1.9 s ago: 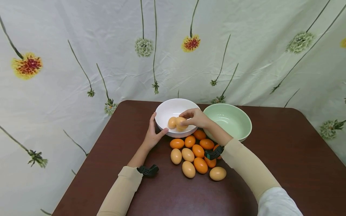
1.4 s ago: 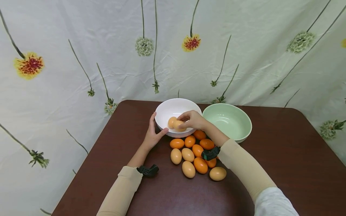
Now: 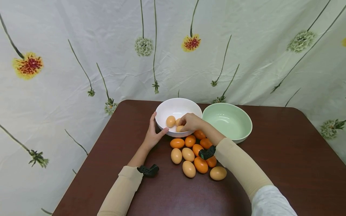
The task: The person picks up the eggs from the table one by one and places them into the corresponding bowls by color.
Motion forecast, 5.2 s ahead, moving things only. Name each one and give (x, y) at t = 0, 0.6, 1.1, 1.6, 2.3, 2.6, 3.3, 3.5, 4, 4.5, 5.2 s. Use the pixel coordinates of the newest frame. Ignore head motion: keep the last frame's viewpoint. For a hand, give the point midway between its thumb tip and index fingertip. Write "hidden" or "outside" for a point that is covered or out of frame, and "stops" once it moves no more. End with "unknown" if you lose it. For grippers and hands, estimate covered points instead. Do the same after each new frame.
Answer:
right hand: (173, 129) (172, 125) (176, 123) (183, 125) (193, 138) (198, 145) (211, 161) (212, 163) (212, 172) (212, 176) (210, 169)

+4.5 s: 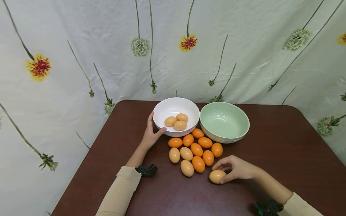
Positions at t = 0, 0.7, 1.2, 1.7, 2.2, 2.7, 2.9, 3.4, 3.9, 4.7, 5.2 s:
light tan egg: (218, 176) (216, 170) (210, 160) (203, 148) (194, 139) (185, 128) (182, 126) (179, 123) (177, 127) stops
right hand: (209, 175) (207, 168) (202, 159) (195, 147) (185, 138) (178, 127) (176, 125) (171, 122) (169, 126) stops

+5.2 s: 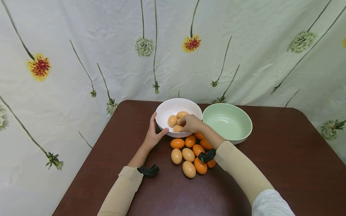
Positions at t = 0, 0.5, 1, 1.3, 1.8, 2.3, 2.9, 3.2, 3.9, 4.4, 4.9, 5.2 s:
light tan egg: (189, 170) (189, 170) (189, 170) (189, 170) (189, 170) (189, 170) (188, 168) (188, 168) (188, 164) (186, 151) (183, 137) (183, 130)
right hand: (172, 128) (172, 125) (178, 125) (179, 132) (179, 151) (179, 162) (179, 169) (179, 171) (178, 165) (177, 150) (175, 136) (175, 129)

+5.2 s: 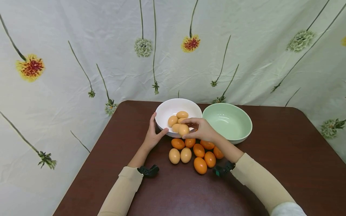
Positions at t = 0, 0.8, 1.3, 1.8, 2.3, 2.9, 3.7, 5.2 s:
right hand: (175, 130) (176, 123) (175, 125) (176, 129) (177, 129) (175, 124) (176, 132) (176, 154)

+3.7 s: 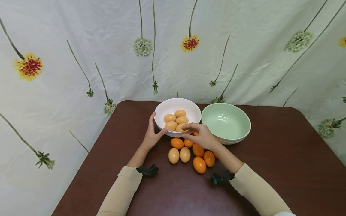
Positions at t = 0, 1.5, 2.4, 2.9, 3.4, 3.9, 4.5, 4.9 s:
light tan egg: (185, 155) (185, 155) (184, 156) (184, 156) (183, 154) (182, 151) (181, 144) (180, 138)
right hand: (175, 132) (175, 153) (174, 157) (174, 157) (174, 155) (173, 152) (172, 145) (171, 139)

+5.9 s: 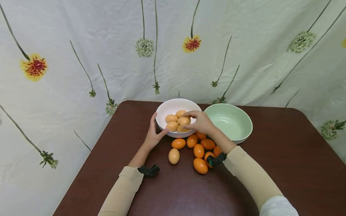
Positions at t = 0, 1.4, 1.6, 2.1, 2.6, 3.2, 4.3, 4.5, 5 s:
light tan egg: (184, 121) (189, 127) stops
right hand: (176, 121) (179, 127) (179, 127) (178, 121) (175, 124) (171, 131) (165, 152) (164, 154) (164, 159)

